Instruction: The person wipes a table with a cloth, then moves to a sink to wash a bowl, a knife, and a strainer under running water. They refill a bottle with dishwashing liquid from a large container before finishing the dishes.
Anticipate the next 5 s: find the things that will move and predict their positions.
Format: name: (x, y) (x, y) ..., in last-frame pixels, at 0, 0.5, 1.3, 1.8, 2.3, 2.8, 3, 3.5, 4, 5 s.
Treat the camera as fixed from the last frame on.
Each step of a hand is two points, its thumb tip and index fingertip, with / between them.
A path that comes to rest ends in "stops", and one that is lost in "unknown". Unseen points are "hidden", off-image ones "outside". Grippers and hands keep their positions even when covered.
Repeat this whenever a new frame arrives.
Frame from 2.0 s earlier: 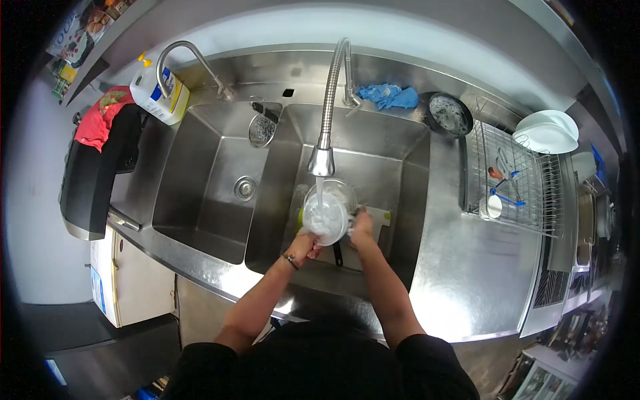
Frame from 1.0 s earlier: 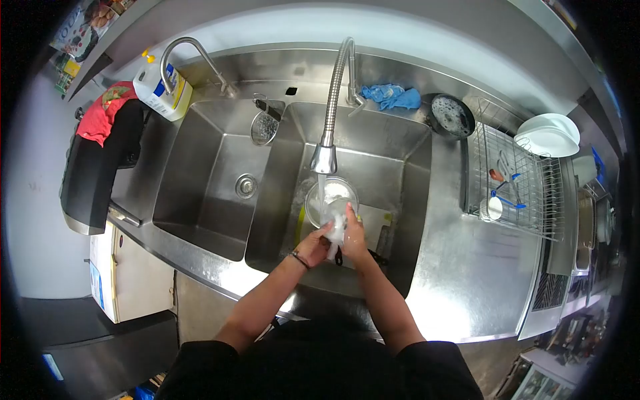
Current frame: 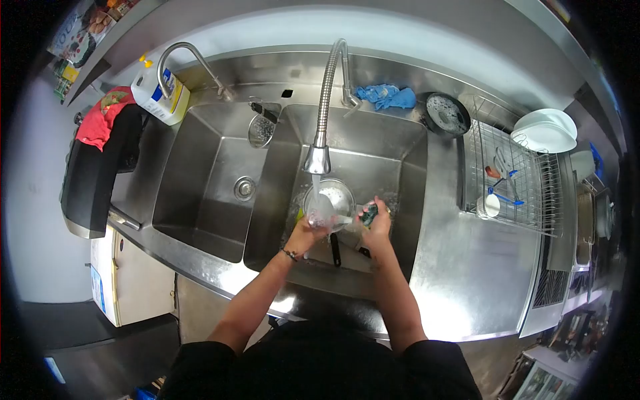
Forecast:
clear plastic funnel: (321, 210) (331, 225) (314, 202) (315, 210) (318, 194) (322, 250) (319, 250) (452, 188) (505, 183) (509, 197)
yellow and green sponge: (369, 213) (369, 241) (367, 240) (365, 240) (366, 240) (367, 240) (368, 239) (365, 238) (364, 244) (362, 245)
left hand: (328, 228)/(329, 211) (322, 240)/(339, 231) (319, 224)/(322, 212) (321, 233)/(325, 219) (323, 224)/(336, 212) (323, 253)/(324, 240) (326, 248)/(328, 239) (472, 196)/(472, 182) (500, 186)/(505, 178) (321, 210)/(316, 203)
right hand: (378, 196)/(373, 205) (362, 241)/(369, 239) (359, 242)/(365, 236) (357, 242)/(364, 237) (357, 243)/(364, 237) (359, 243)/(369, 240) (362, 242)/(372, 238) (360, 244)/(370, 234) (359, 243)/(368, 231) (356, 252)/(364, 238)

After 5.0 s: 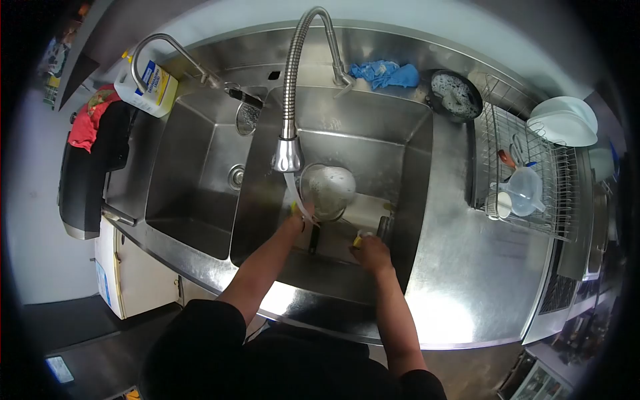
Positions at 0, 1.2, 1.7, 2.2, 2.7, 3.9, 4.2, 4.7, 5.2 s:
yellow and green sponge: (358, 241) hidden (312, 241) (386, 160) (455, 79) (305, 210) (319, 225) (322, 221) (325, 218)
stainless steel bowl: (328, 191) (322, 222) (318, 209) (320, 221) (328, 230) (328, 206) (321, 217) (324, 219) (323, 225)
left hand: (315, 201)/(310, 192) (297, 219)/(292, 220) (287, 192)/(288, 198) (283, 203)/(301, 209) (320, 219)/(315, 221) (298, 201)/(303, 207) (286, 200)/(297, 204) (280, 209)/(294, 209) (290, 223)/(316, 223)
right hand: (351, 248)/(360, 233) (303, 228)/(304, 219) (305, 249)/(305, 226) (353, 197)/(354, 204) (443, 75)/(461, 71) (318, 199)/(322, 194) (317, 220)/(321, 210) (356, 179)/(356, 183) (350, 178)/(352, 195)

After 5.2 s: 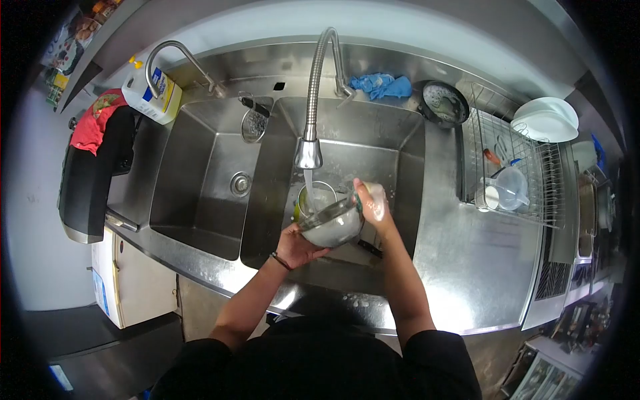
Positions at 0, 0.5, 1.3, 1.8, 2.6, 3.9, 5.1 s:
yellow and green sponge: (330, 217) (331, 216) (364, 244) (364, 251) (363, 250) (362, 250) (357, 250)
stainless steel bowl: (331, 222) (333, 216) (332, 219) (320, 214) (333, 211) (344, 207) (486, 158)
left hand: (301, 221)/(324, 221) (304, 212)/(314, 216) (299, 231)/(324, 209) (298, 228)/(304, 227) (307, 225)/(314, 196) (317, 218)/(329, 192) (467, 164)/(489, 148)
right hand: (357, 177)/(357, 193) (330, 229)/(327, 213) (365, 246)/(366, 234) (364, 254)/(368, 244) (363, 255)/(364, 245) stops

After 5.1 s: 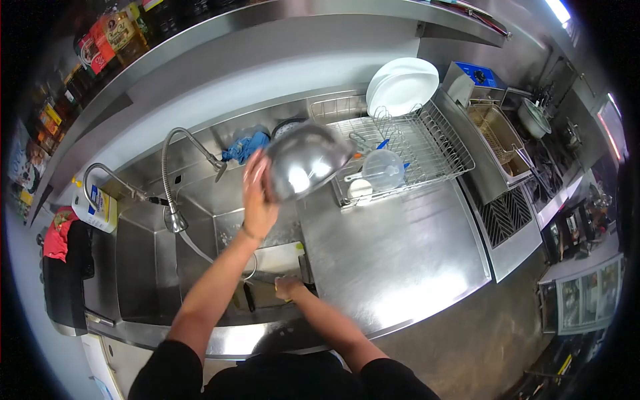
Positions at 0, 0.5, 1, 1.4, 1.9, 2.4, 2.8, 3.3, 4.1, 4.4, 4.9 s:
yellow and green sponge: (277, 288) (274, 282) (275, 286) (278, 291) (258, 213) (296, 137) (245, 168) (209, 254) (235, 268) (241, 254) hidden
stainless steel bowl: (305, 161) (361, 129) (354, 132) stops
mesh strainer with black handle: (243, 265) (243, 265) (243, 265) (242, 261) (244, 255) (243, 270) (234, 256) (227, 252) (217, 251) (229, 248) (230, 257)
left hand: (271, 177)/(267, 156) (351, 126)/(367, 107) (301, 199)/(303, 193) (245, 287)/(239, 287) (249, 281)/(251, 286) (226, 297)/(224, 299) (228, 284)/(232, 281) (223, 281)/(228, 282) (218, 277)/(218, 276) (218, 280)/(213, 279) (232, 288)/(232, 284)
right hand: (279, 289)/(280, 282) (277, 284)/(277, 278) (277, 288)/(275, 278) (278, 293)/(278, 283) (260, 218)/(258, 200) (289, 141)/(298, 130) (233, 162)/(236, 159) (216, 246)/(211, 237) (236, 251)/(240, 249) (237, 241)/(236, 241) (249, 250)/(258, 252)

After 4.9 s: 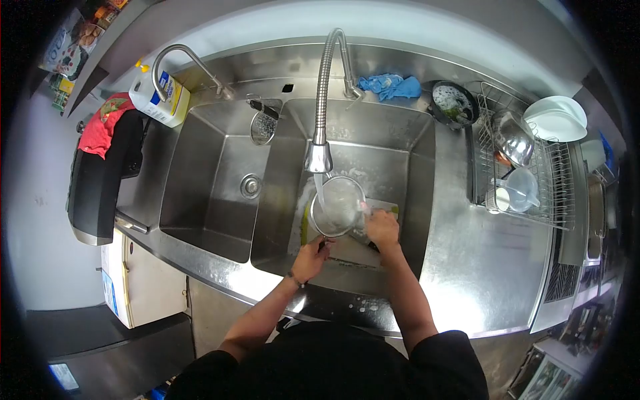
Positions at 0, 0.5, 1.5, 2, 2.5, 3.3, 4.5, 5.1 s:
yellow and green sponge: hidden hidden (331, 205) (320, 232) (334, 227) (352, 221) hidden hidden
mesh strainer with black handle: (338, 206) (345, 205) (334, 212) (338, 208) (331, 201) (323, 191) (348, 208) (340, 204)
left hand: (331, 245)/(331, 238) (321, 240)/(323, 231) (323, 244)/(322, 244) (318, 247)/(316, 246) (320, 235)/(320, 240) (318, 227)/(315, 226) (313, 231)/(311, 223) (309, 229)/(306, 222)
right hand: (366, 207)/(372, 211) (356, 204)/(352, 193) (327, 215)/(327, 203) (314, 220)/(319, 216) (332, 216)/(335, 217) (349, 222)/(345, 208) (357, 227)/(361, 218) (357, 229)/(364, 214)

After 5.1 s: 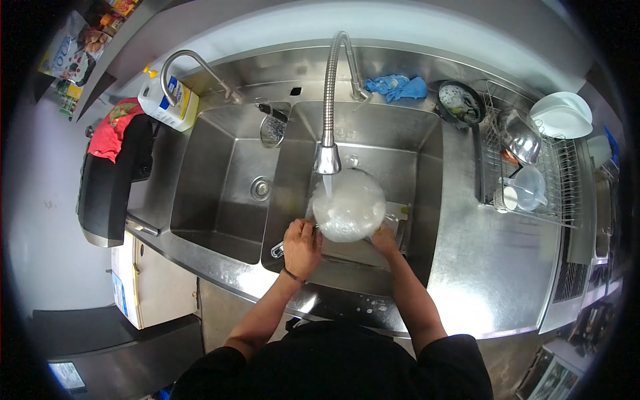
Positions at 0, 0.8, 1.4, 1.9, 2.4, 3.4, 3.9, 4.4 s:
yellow and green sponge: hidden (372, 225) (378, 224) (383, 223) (376, 221) (381, 216) (365, 205) (356, 207)
mesh strainer with black handle: (349, 205) (300, 210) (354, 225) (354, 202) (343, 197) (358, 204) (340, 197) (349, 181)
left hand: (319, 230)/(315, 223) (276, 229)/(273, 231) (314, 233)/(316, 228) (320, 218)/(318, 218) (325, 225)/(330, 236) (332, 225)/(331, 225) (327, 224)/(327, 236) (338, 218)/(334, 218)
right hand: (367, 230)/(373, 215) (370, 230)/(375, 215) (371, 227)/(376, 217) (370, 224)/(375, 216) (370, 222)/(373, 216) (370, 216)/(369, 207) (362, 213)/(362, 201) (350, 195)/(346, 190)

